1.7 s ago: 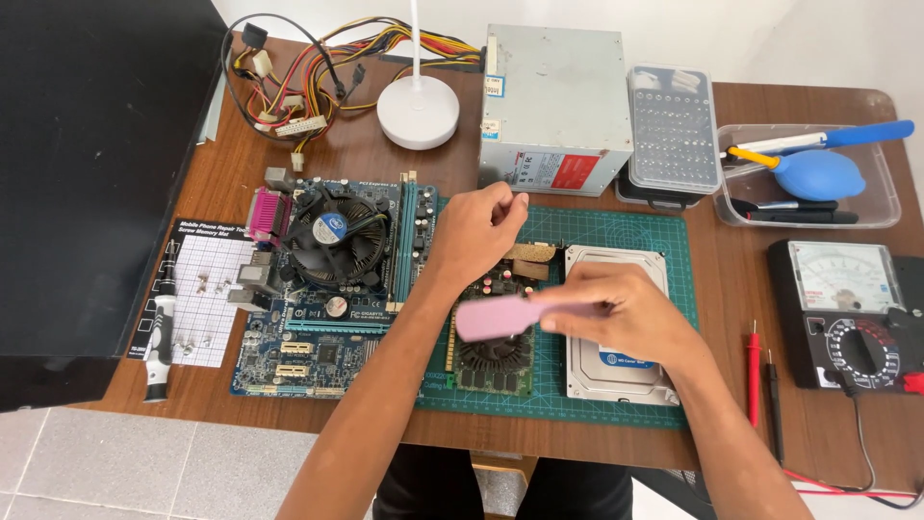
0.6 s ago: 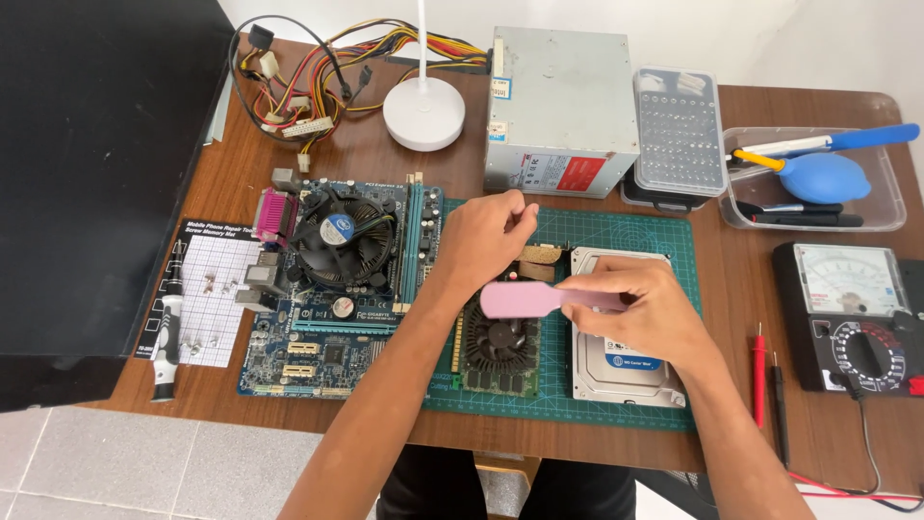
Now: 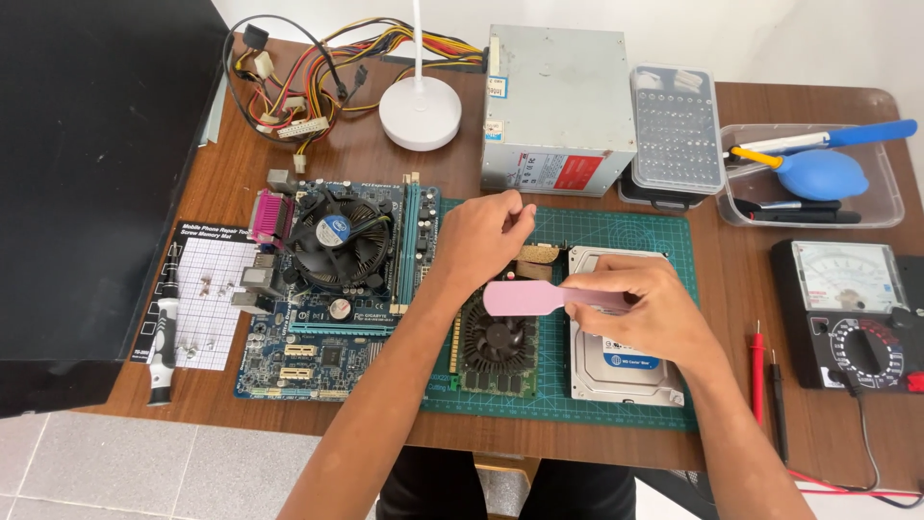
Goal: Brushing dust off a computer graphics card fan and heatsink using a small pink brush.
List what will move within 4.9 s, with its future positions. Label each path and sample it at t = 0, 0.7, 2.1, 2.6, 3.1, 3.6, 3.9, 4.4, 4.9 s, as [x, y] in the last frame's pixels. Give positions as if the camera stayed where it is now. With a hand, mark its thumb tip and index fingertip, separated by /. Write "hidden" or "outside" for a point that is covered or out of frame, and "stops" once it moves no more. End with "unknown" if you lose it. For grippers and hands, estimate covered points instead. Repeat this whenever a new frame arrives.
small pink brush: [556, 298] [568, 304] [550, 324] [529, 302] [522, 314] [524, 323] [521, 322] [515, 306] [550, 336]
right hand: [576, 304]/[554, 280] [595, 267]/[627, 297] [561, 285]/[600, 313] [540, 265]/[585, 299] [525, 270]/[567, 310] [530, 277]/[574, 309] [528, 273]/[571, 306] [525, 261]/[570, 299] [547, 285]/[588, 309]

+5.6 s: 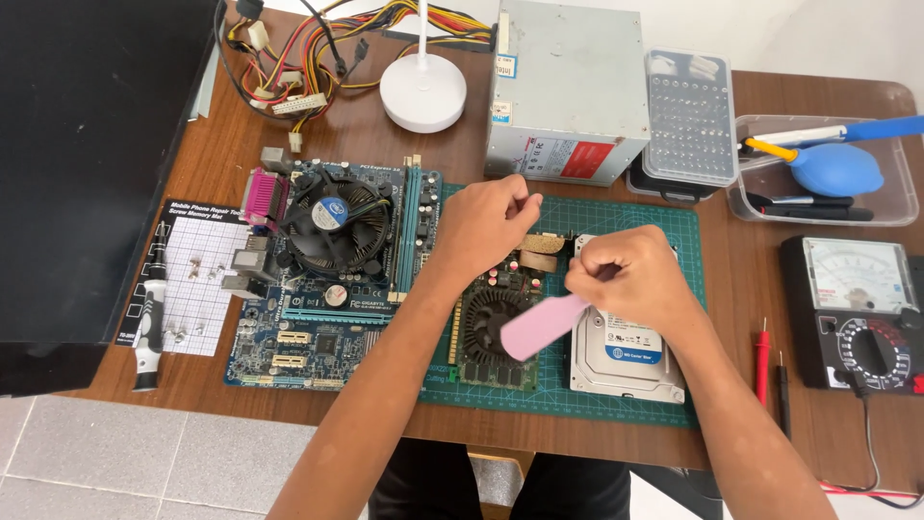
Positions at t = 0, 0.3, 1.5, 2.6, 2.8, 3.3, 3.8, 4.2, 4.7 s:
small pink brush: [560, 315] [562, 315] [560, 316] [540, 325] [537, 327] [541, 314] [539, 343] [544, 335] [546, 343]
right hand: [570, 262]/[614, 290] [572, 264]/[616, 292] [564, 267]/[611, 294] [543, 274]/[594, 308] [536, 288]/[594, 313] [543, 271]/[597, 307] [534, 299]/[592, 324] [541, 286]/[597, 321] [549, 284]/[605, 321]

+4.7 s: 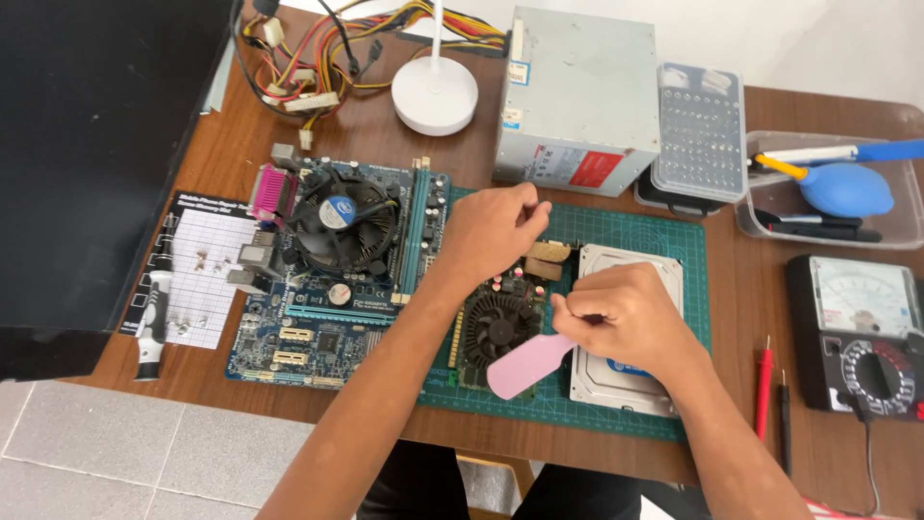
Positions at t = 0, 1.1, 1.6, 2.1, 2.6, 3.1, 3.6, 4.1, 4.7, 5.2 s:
small pink brush: [549, 352] [566, 326] [555, 301] [547, 303] [533, 303] [534, 309] [536, 313] [533, 318] [541, 341] [555, 336]
right hand: [555, 294]/[609, 334] [570, 271]/[621, 318] [568, 260]/[619, 304] [551, 273]/[606, 308] [544, 310]/[536, 291] [545, 321]/[528, 291] [553, 328]/[535, 310] [556, 323]/[535, 310] [552, 334]/[543, 336] [569, 290]/[620, 321]

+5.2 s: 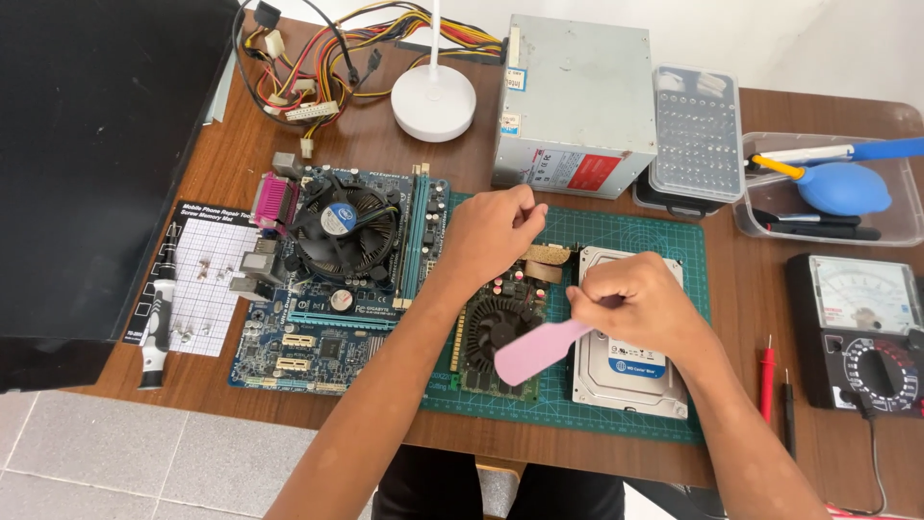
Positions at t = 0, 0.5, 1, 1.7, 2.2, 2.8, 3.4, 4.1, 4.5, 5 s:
small pink brush: [556, 338] [552, 323] [546, 314] [557, 342] [557, 339] [557, 339] [565, 331] [569, 307] [572, 287] [568, 280]
right hand: [568, 291]/[620, 321] [570, 277]/[619, 311] [568, 267]/[616, 305] [573, 286]/[619, 322] [576, 282]/[621, 315] [572, 281]/[621, 315] [592, 267]/[631, 298] [597, 258]/[634, 290] [604, 240]/[641, 287] [580, 289]/[593, 283]

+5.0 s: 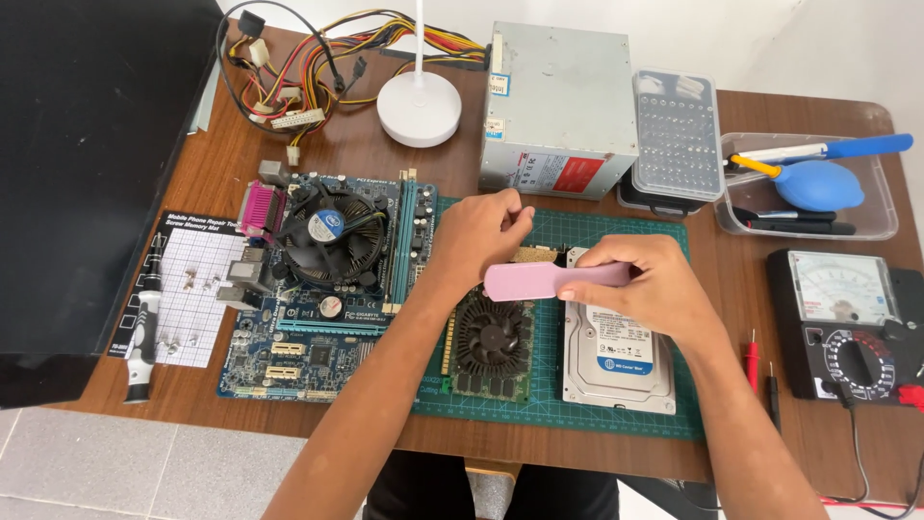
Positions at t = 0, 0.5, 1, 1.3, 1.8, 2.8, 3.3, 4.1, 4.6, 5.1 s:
small pink brush: [556, 280] [532, 310] [525, 318] [527, 336] [527, 322] [525, 317] [524, 321] [527, 320] [527, 331] [529, 337]
right hand: [567, 289]/[580, 283] [545, 320]/[531, 296] [541, 335]/[523, 310] [541, 341]/[524, 318] [534, 310]/[531, 311] [532, 299]/[543, 312] [529, 298]/[554, 319] [539, 278]/[580, 321] [538, 286]/[584, 328] [538, 293]/[585, 330]

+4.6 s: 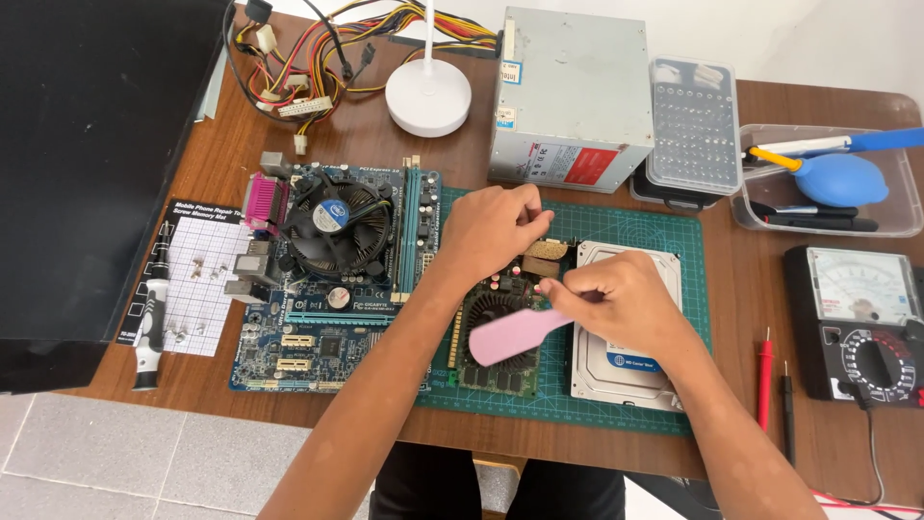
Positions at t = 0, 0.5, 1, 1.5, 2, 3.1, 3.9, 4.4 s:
small pink brush: [536, 325] [537, 332] [542, 337] [540, 324] [563, 333] [569, 324] stops
right hand: [548, 280]/[594, 322] [547, 286]/[595, 325] [548, 288]/[596, 315] [544, 281]/[578, 297] [573, 271]/[618, 300] [558, 276]/[597, 294] [561, 273]/[608, 294] [563, 269]/[612, 293]

